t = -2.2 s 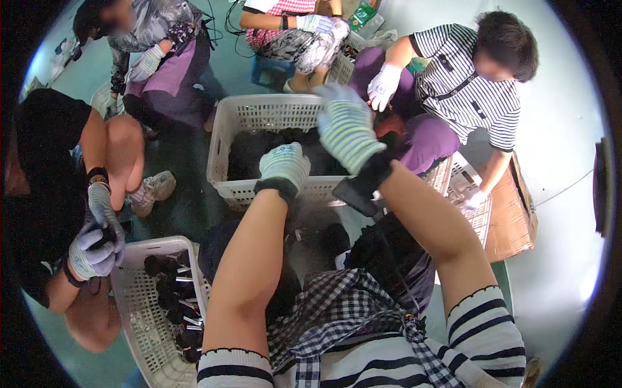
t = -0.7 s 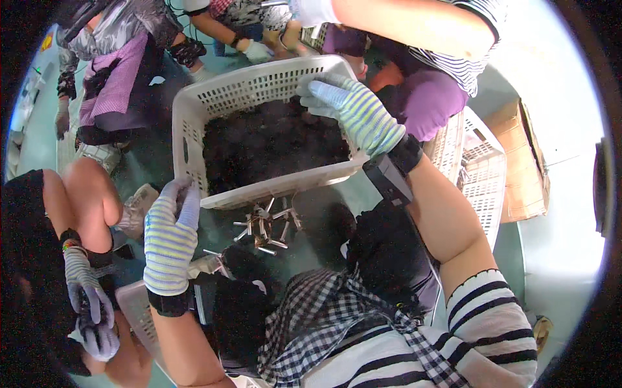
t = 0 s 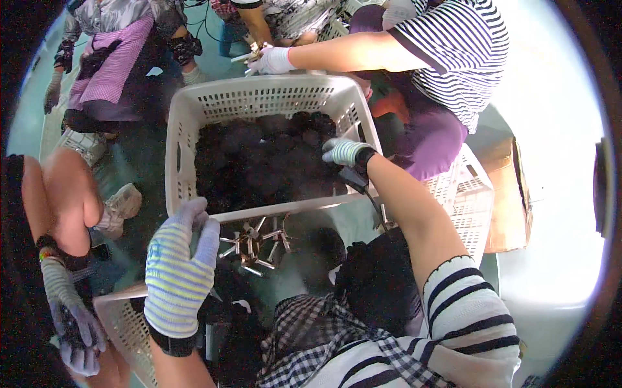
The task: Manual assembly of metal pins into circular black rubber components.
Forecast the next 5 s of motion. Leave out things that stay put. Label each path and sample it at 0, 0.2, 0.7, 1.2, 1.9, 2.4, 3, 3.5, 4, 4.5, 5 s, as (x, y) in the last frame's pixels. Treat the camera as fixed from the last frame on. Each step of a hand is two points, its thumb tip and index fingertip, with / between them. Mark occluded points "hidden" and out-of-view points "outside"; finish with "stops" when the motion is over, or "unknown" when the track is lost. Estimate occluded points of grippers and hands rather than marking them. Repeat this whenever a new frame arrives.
round black rubber disc: hidden hidden hidden (290, 152) (153, 180) hidden hidden hidden (181, 208) (183, 214) (176, 213)
metal pin with forked copper bracket: hidden hidden hidden hidden hidden hidden hidden (264, 209) (214, 224) (207, 238) (208, 246)
left hand: (207, 224)/(202, 209) (218, 219)/(210, 200) (218, 206)/(209, 186) (279, 192)/(237, 139) (163, 170)/(166, 144) (162, 187)/(166, 174) (174, 167)/(176, 159) (208, 181)/(223, 163) (165, 191)/(171, 162) (158, 197)/(159, 159) (133, 188)/(168, 160)
right hand: (323, 160)/(324, 149) (329, 172)/(322, 157) (323, 178)/(322, 168) (294, 132)/(279, 133) (279, 237)/(283, 229) (285, 242)/(283, 227) (270, 253)/(261, 240) (292, 214)/(290, 204) (285, 179)/(285, 195) (275, 227)/(254, 186) (227, 271)/(206, 235)

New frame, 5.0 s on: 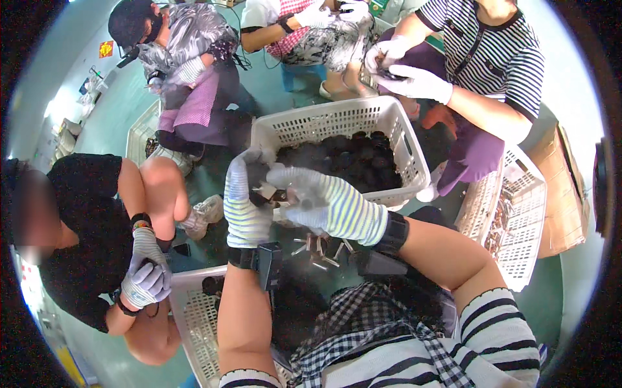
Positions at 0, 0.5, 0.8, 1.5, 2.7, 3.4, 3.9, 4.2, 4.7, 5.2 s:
round black rubber disc: (259, 178) (252, 192) (253, 193) (257, 194) (249, 197) (271, 199) (274, 196) (275, 197) (276, 198) (259, 201)
metal pin with forked copper bracket: (275, 197) (279, 214) (278, 217) (282, 217) (277, 218) (291, 223) (289, 222) (288, 223) (290, 221) (280, 228)
metal pin with forked copper bracket: hidden (315, 234) (314, 236) (319, 234) hidden (327, 226) (329, 227) (329, 231) (328, 231) (319, 219)
left hand: (236, 161)/(255, 152) (217, 165)/(260, 166) (218, 166)/(263, 166) (224, 166)/(269, 165) (214, 172)/(266, 177) (249, 167)/(293, 180) (251, 166)/(295, 179) (253, 165)/(297, 179) (253, 166)/(299, 180) (223, 172)/(274, 181)
right hand: (285, 213)/(275, 191) (302, 246)/(288, 227) (298, 258)/(279, 237) (295, 249)/(284, 237) (300, 267)/(285, 245) (307, 247)/(303, 235) (304, 250)/(303, 232) (302, 253)/(302, 234) (306, 254)/(305, 234) (284, 230)/(289, 229)

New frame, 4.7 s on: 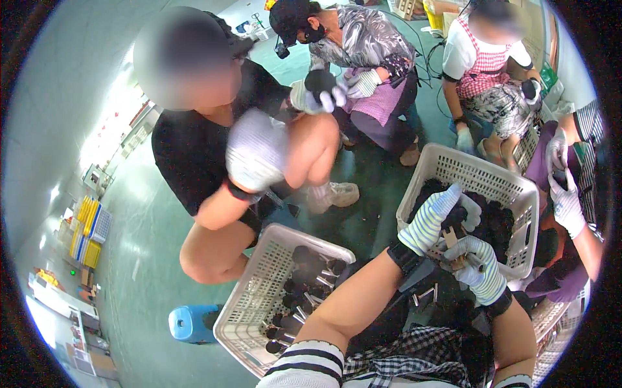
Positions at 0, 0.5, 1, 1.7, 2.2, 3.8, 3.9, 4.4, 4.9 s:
round black rubber disc: (455, 217) (444, 212) (449, 220) (440, 210) (429, 197) (452, 178) (449, 174) (466, 175) (414, 146)
metal pin with forked copper bracket: (453, 242) (441, 242) (449, 236) (449, 233) (447, 214) (452, 203) (450, 201) (466, 205) (423, 182)
metal pin with forked copper bracket: (474, 264) (473, 251) (472, 238) (480, 221) (487, 219) hidden hidden hidden (461, 225)
left hand: (456, 183)/(475, 214) (433, 173)/(459, 204) (440, 184)/(463, 217) (435, 175)/(450, 199) (413, 164)/(434, 175) (447, 190)/(453, 184) (446, 189)/(450, 183) (460, 214)/(464, 197) (428, 200)/(425, 183)
right hand: (453, 272)/(452, 258) (446, 245)/(444, 247) (449, 237)/(445, 248) (463, 225)/(454, 228) (467, 235)/(461, 240) (447, 232)/(444, 230) (445, 233)/(444, 228) (458, 223)/(455, 212) (454, 234)/(454, 225)

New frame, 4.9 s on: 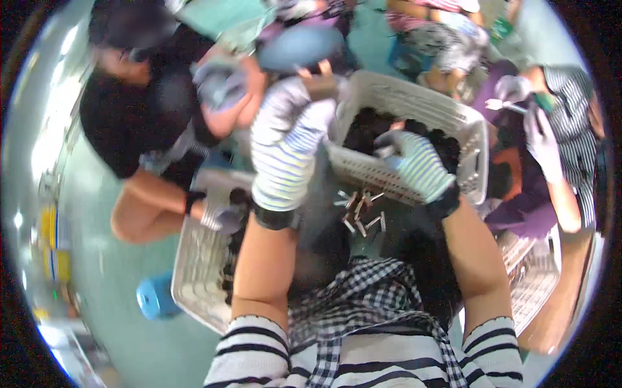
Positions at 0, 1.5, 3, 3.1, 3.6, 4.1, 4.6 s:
metal pin with forked copper bracket: (391, 144) (395, 168) (437, 177) (431, 180) (431, 171) (440, 171) (468, 154)
left hand: (329, 105)/(321, 86) (241, 286)/(245, 283) (416, 132)/(420, 125) (421, 134)/(425, 126) (411, 128)/(415, 121) (473, 224)/(495, 204) (415, 129)/(419, 123)
right hand: (383, 153)/(383, 144) (399, 171)/(395, 159) (432, 192)/(434, 176) (425, 196)/(428, 177) (425, 190)/(427, 168) (437, 192)/(430, 165) (456, 151)/(457, 143)

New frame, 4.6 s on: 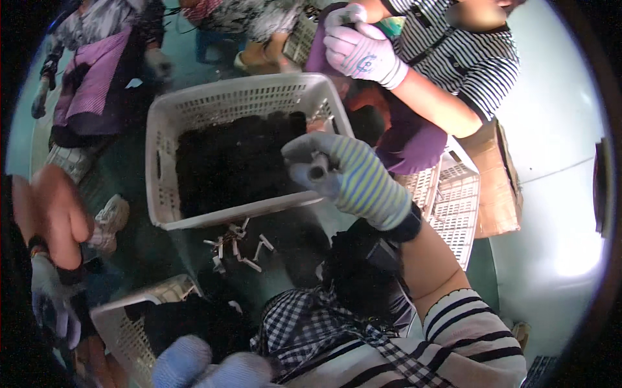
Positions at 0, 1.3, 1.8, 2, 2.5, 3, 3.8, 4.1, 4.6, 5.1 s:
metal pin with forked copper bracket: (317, 167) (300, 149) (309, 149) (306, 140) (322, 82) (208, 206) (191, 192) (180, 232) (145, 195) (161, 162)
round black rubber disc: hidden hidden hidden hidden (304, 84) hidden hidden hidden hidden (118, 160)
left hand: (180, 340)/(174, 362) (141, 180)/(131, 157) (155, 171)/(148, 160) (140, 193)/(133, 170) (177, 164)/(177, 150) (145, 143)/(180, 120) (179, 186)/(200, 142) (166, 189)/(170, 170) (123, 177)/(115, 132) (137, 147)/(128, 109)
right hand: (297, 175)/(295, 156) (307, 153)/(309, 149) (317, 151)/(319, 142) (307, 149)/(309, 141) (298, 100)/(300, 85) (201, 178)/(184, 173) (179, 203)/(146, 166) (188, 251)/(139, 219) (183, 254)/(138, 226) (176, 213)/(144, 131)

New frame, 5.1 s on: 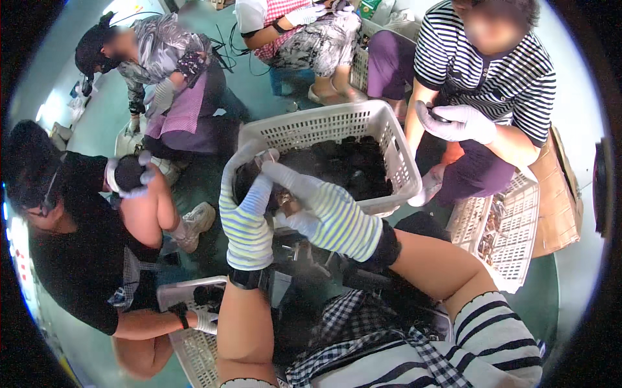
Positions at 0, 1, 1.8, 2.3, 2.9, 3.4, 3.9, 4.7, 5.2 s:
metal pin with forked copper bracket: (280, 184) (276, 235) (298, 248) (300, 243) (277, 214) (280, 202) (190, 341) hidden hidden
round black rubber disc: (248, 181) (247, 202) (272, 226) (278, 223) (238, 200) (248, 165) (242, 313) (248, 371) (249, 359)
left hand: (264, 174)/(253, 148) (205, 191)/(244, 174) (240, 214)/(290, 208) (258, 210)/(302, 206) (203, 199)/(229, 175) (310, 210)/(312, 188) (204, 344)/(187, 331) (259, 379)/(259, 378) (271, 370)/(273, 367)
right hand: (287, 218)/(269, 164) (294, 266)/(281, 256) (296, 253)/(305, 273) (301, 250)/(311, 270) (316, 230)/(308, 222) (315, 217)/(303, 207) (310, 212)/(304, 200) (314, 222)/(310, 212) (318, 227)/(311, 217)

